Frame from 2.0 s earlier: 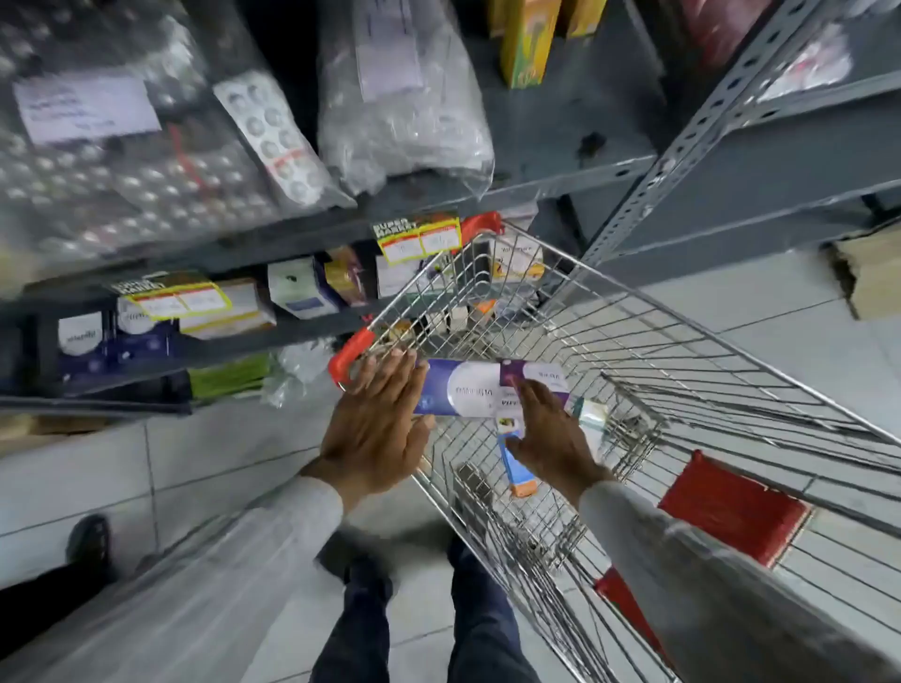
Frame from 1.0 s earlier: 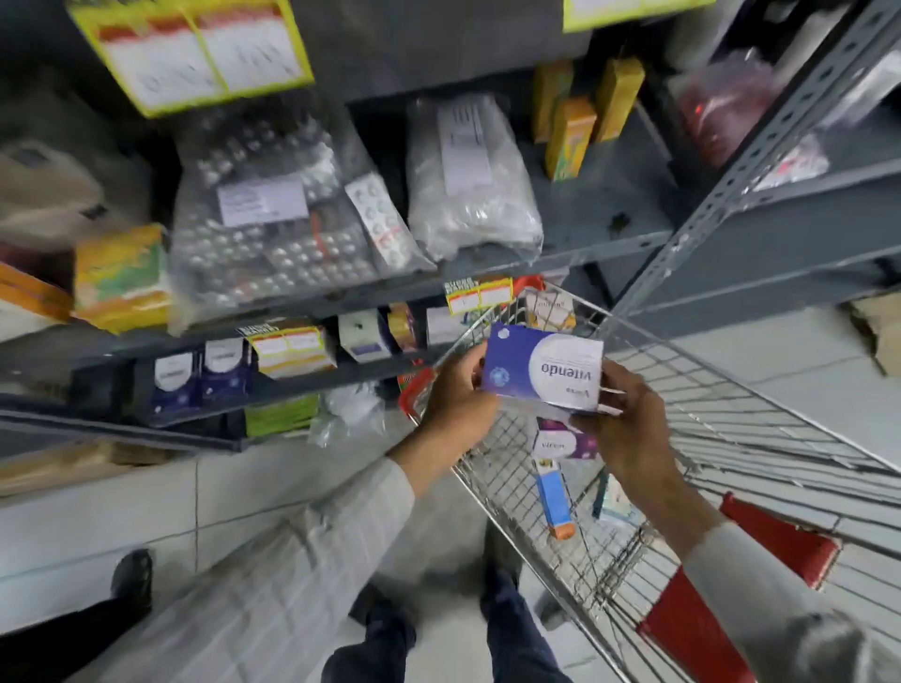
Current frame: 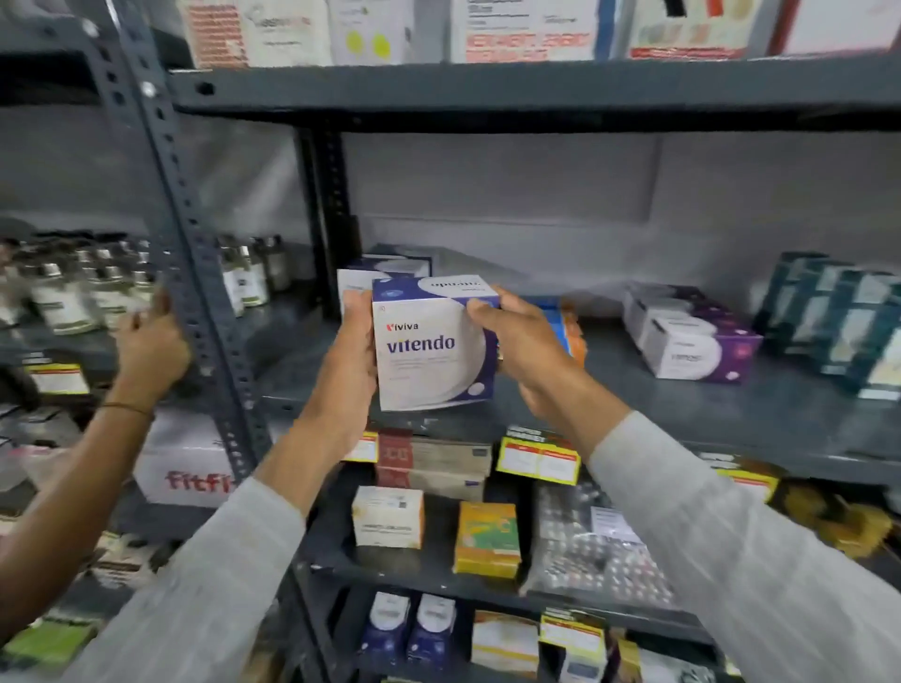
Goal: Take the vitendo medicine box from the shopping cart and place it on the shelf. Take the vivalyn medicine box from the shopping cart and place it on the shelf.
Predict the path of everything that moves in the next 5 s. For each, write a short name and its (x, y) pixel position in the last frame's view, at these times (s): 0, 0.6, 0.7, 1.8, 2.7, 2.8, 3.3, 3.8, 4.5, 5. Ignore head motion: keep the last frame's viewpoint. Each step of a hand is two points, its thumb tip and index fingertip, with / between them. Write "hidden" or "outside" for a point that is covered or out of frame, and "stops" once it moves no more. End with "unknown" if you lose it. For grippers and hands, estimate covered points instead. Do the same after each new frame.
white and indigo Vitendo box: (434, 345) (365, 338) stops
blue and orange Vivalyn box: hidden hidden hidden outside outside outside (743, 449) (536, 372) (540, 381) (540, 381)
left hand: (360, 287)/(423, 290) (287, 295)/(308, 303) (278, 316)/(284, 312) outside outside outside (569, 414)/(556, 376) (504, 393)/(479, 369) (672, 560)/(691, 518) outside
right hand: (473, 307)/(462, 295) (398, 289)/(394, 290) (414, 304)/(426, 291) outside outside outside (797, 484)/(776, 433) (560, 377)/(556, 351) (779, 561)/(756, 541) outside

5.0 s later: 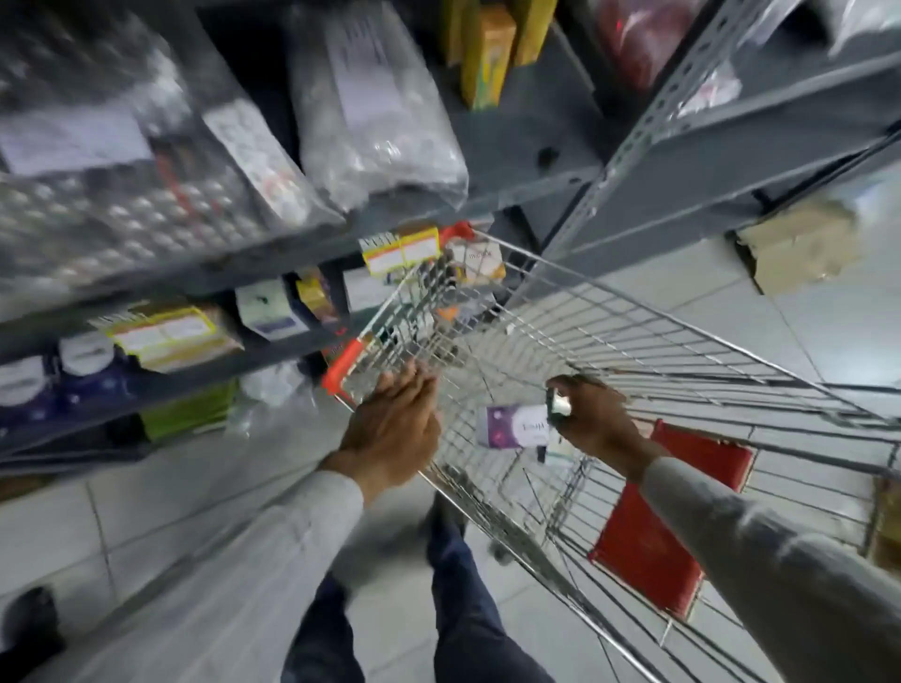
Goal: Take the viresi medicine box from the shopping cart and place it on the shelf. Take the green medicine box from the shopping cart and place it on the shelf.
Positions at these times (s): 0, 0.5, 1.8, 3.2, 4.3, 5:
teal green and white medicine box: (560, 430) (560, 430) (560, 430) (560, 430) (572, 395) hidden
right hand: (555, 421)/(548, 384) (525, 450)/(518, 403) unknown

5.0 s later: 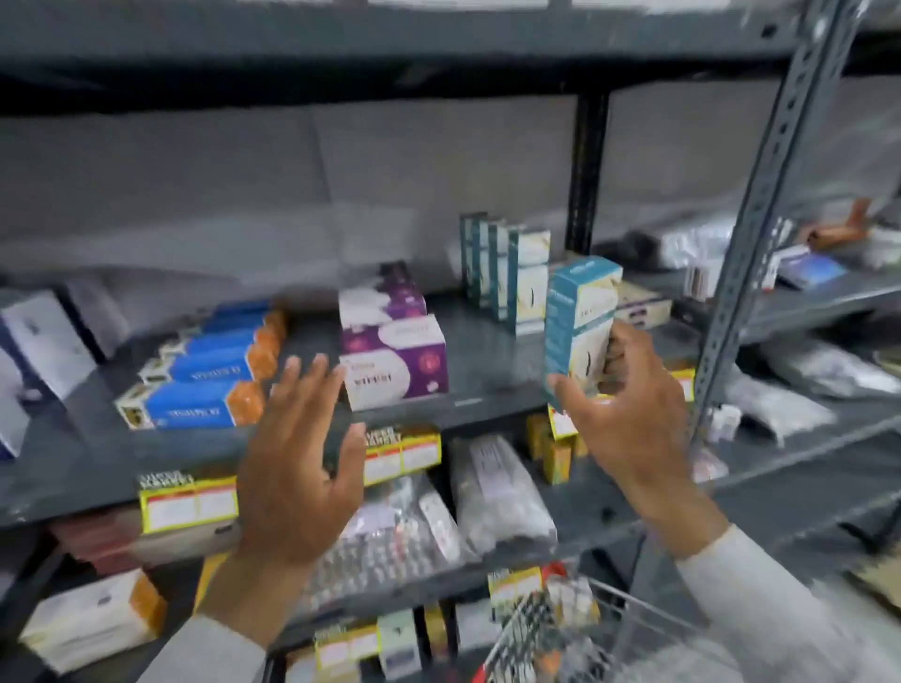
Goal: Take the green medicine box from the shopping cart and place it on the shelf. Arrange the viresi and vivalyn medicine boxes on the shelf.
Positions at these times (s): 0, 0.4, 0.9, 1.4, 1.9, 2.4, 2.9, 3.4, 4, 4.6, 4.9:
teal green and white medicine box: (581, 323) (533, 300) (536, 300) (551, 298) stops
left hand: (355, 426)/(336, 368) (343, 433)/(320, 400) (346, 426)/(322, 409) (348, 426)/(322, 409) (348, 426)/(322, 406) (345, 423)/(323, 399) (346, 423)/(324, 399) (345, 423)/(323, 399) (330, 422)/(315, 387) (60, 466)/(68, 457) (58, 465)/(71, 447)
right hand: (555, 379)/(595, 335) (513, 329)/(546, 307) (516, 351)/(547, 332) (530, 347)/(561, 330) (528, 349)/(559, 332) (396, 366)/(415, 320) (399, 348)/(414, 314) (413, 349)/(416, 318) (410, 347)/(421, 300) (237, 400)/(238, 384) (245, 394)/(239, 376)

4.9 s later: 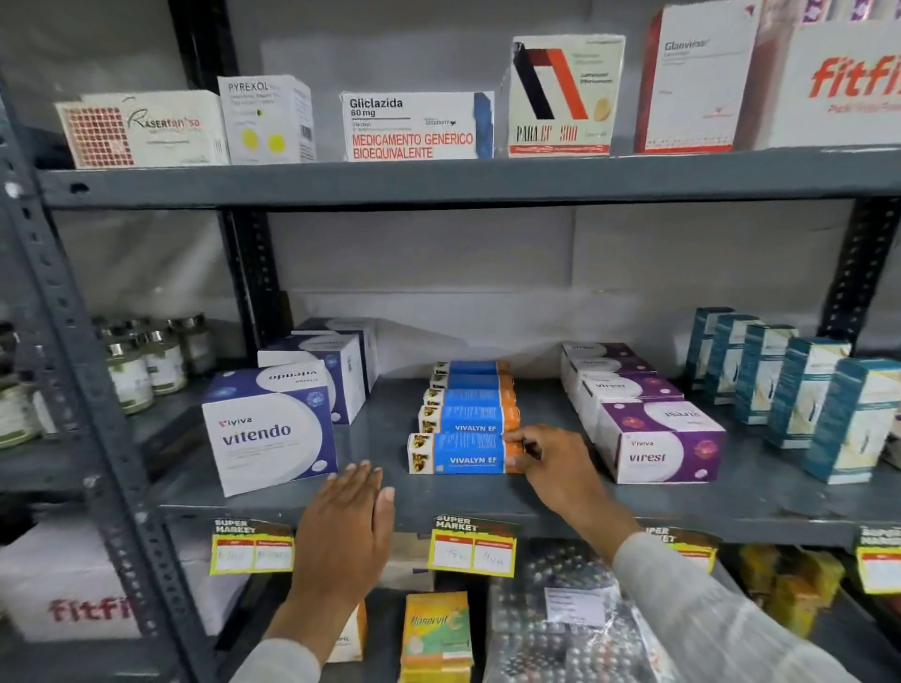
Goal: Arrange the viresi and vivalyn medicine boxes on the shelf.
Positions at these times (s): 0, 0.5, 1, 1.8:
blue and orange Vivalyn box: (465, 452) (466, 452) (466, 448) (441, 451)
left hand: (386, 490)/(377, 473) (387, 492)/(379, 475) (385, 492)/(380, 475) (155, 417)/(218, 409)
right hand: (512, 457)/(506, 438) (510, 454)/(506, 437) (511, 455)/(508, 437) (281, 416)/(296, 408)

